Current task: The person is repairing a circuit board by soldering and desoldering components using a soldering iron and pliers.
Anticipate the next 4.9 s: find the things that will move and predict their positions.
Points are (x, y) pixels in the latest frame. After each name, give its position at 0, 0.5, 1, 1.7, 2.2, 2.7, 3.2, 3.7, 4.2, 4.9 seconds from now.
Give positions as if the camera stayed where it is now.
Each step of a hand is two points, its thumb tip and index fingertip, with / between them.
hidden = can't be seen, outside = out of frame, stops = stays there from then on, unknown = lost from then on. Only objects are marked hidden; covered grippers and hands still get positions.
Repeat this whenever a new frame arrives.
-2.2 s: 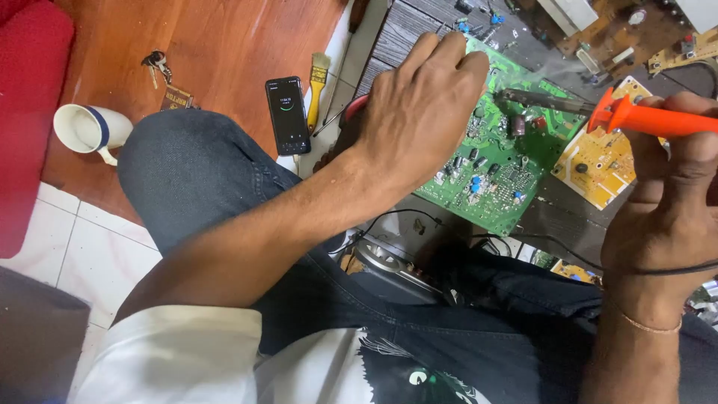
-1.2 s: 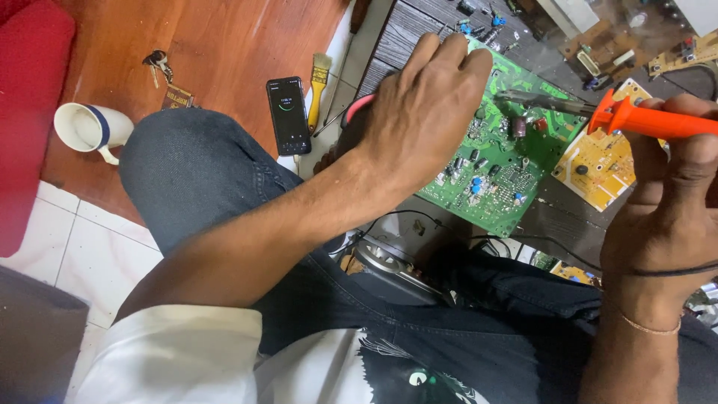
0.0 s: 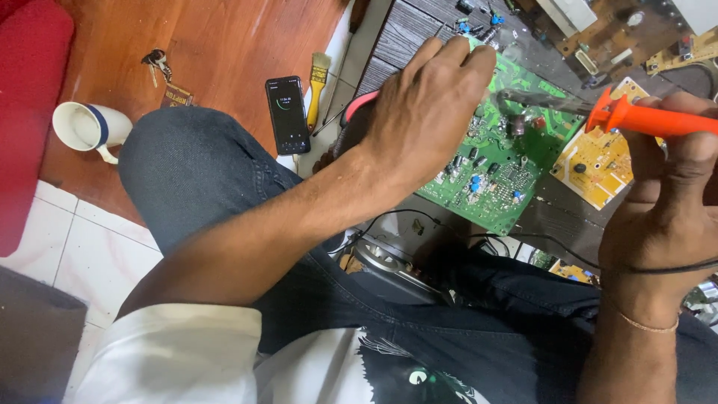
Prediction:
orange-handled soldering iron: (620, 114) (619, 114) (624, 114) (713, 121) outside (694, 132) (678, 129) (675, 130) (673, 130) (687, 133)
dark cylindrical capacitor with silver top: (516, 126) (516, 126) (516, 126) (516, 126) (530, 105) (505, 83) (505, 83) (508, 84) stops
left hand: (467, 83)/(476, 72) (457, 81)/(481, 69) (476, 81)/(471, 78) (507, 117)/(528, 95) (531, 119)/(533, 101) (508, 83)/(519, 66) (511, 83)/(519, 64) (511, 88)/(520, 73) (516, 94)/(525, 78) (515, 99)/(542, 68)
right hand: (702, 135)/(672, 108) (704, 136)/(669, 111) (694, 128)/(674, 112) outside outside outside outside outside outside outside

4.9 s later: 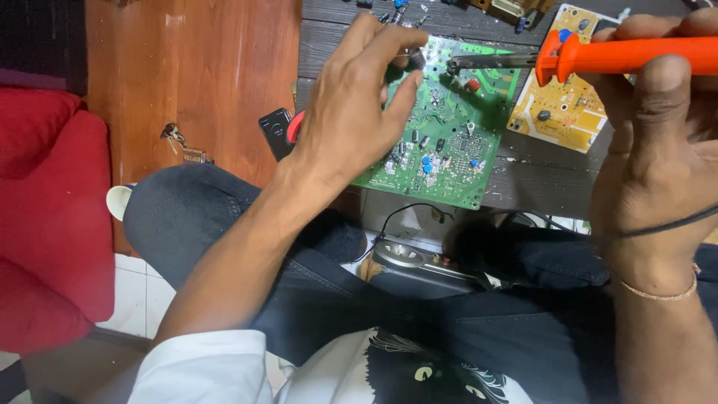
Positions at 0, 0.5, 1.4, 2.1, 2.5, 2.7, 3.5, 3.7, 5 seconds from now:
left hand: (416, 76)/(423, 39) (411, 62)/(417, 49) (411, 65)/(414, 58) (421, 70)/(427, 49) stops
right hand: (671, 68)/(676, 24) (672, 66)/(661, 30) (667, 69)/(621, 39) (665, 71)/(615, 40) (668, 73)/(620, 44) (669, 68)/(630, 37) (670, 67)/(662, 30) (666, 67)/(692, 26) (681, 61)/(707, 30)

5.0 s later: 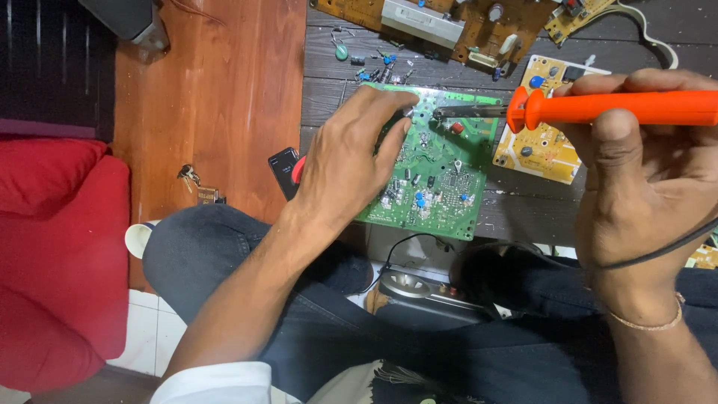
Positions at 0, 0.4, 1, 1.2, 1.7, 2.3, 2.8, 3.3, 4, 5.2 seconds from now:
orange-handled soldering iron: (534, 110) (534, 110) (535, 109) (538, 107) (538, 109) (541, 108) (543, 109) (546, 108) (553, 108) (555, 111)
right hand: (615, 114)/(638, 87) (614, 114)/(639, 85) (615, 112)/(641, 87) (619, 111)/(648, 85) (619, 114)/(647, 86) (624, 113)/(652, 83) (629, 114)/(658, 88) (635, 116)/(658, 88) (642, 116)/(667, 87) (641, 120)/(661, 89)

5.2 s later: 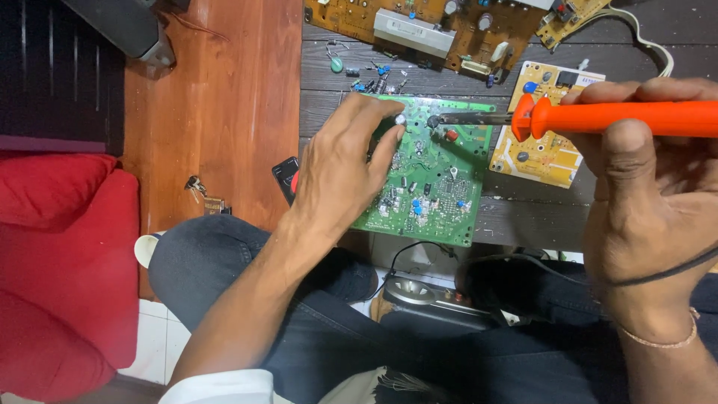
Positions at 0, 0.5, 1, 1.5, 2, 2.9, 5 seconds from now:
orange-handled soldering iron: (541, 118) (558, 114) (605, 101) outside outside (639, 133) (650, 91)
left hand: (397, 128)/(398, 109) (318, 102)/(335, 75) (317, 114)/(313, 106) (346, 133)/(352, 122) (485, 161)/(520, 139) (531, 170)/(556, 132) (307, 131)/(310, 117)
right hand: (623, 126)/(644, 94) (657, 128)/(670, 91) (697, 143)/(686, 79) outside outside (678, 140)/(562, 78) outside

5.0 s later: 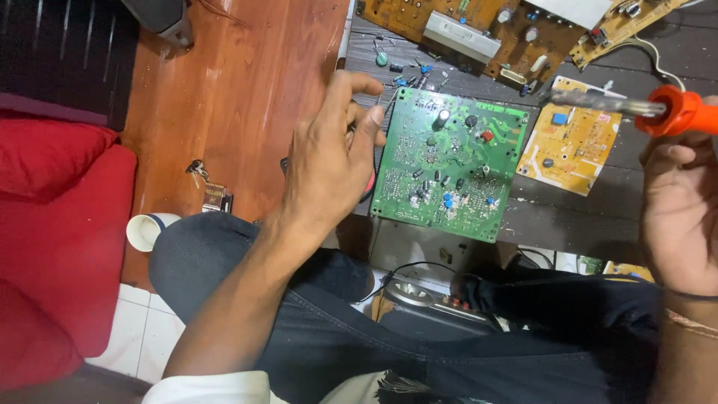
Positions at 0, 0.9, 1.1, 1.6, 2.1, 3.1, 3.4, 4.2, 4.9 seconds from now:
orange-handled soldering iron: (675, 112) (700, 120) (695, 126) (688, 130) (634, 134) (694, 155) (717, 162) (645, 178) (610, 175)
green disc component with wire legs: (381, 59) (381, 59) (385, 58) (387, 48) (411, 142) (447, 126) (490, 133) (546, 188) (538, 216)
left hand: (377, 109)/(379, 97) (377, 68)/(380, 39) (388, 66)/(384, 49) (381, 44)/(386, 55) (405, 139)/(412, 143) (442, 136)/(441, 123) (479, 145)/(485, 126) (535, 200)/(539, 185) (534, 224)/(537, 218)
right hand: outside outside outside outside outside/(714, 135) unknown

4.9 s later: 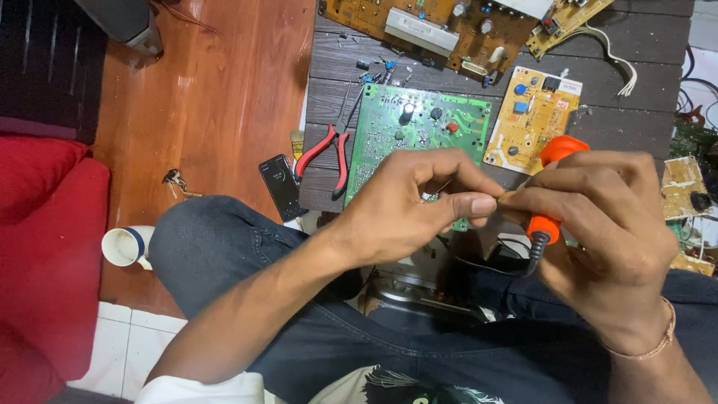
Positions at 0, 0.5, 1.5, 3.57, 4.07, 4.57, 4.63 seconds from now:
orange-handled soldering iron: (563, 155) (560, 156) (581, 184) hidden (609, 155) (556, 156) (549, 156)
green disc component with wire legs: (499, 200) (500, 197) (507, 235) hidden hidden hidden hidden
left hand: (493, 206)/(497, 201) (486, 201)/(494, 189) (496, 228)/(512, 221) (420, 160)/(421, 147) (402, 138)/(403, 125) (414, 145)/(410, 130) (418, 146)/(412, 131)
right hand: (546, 200)/(511, 197) (531, 185)/(515, 189) (530, 267)/(524, 235) unknown

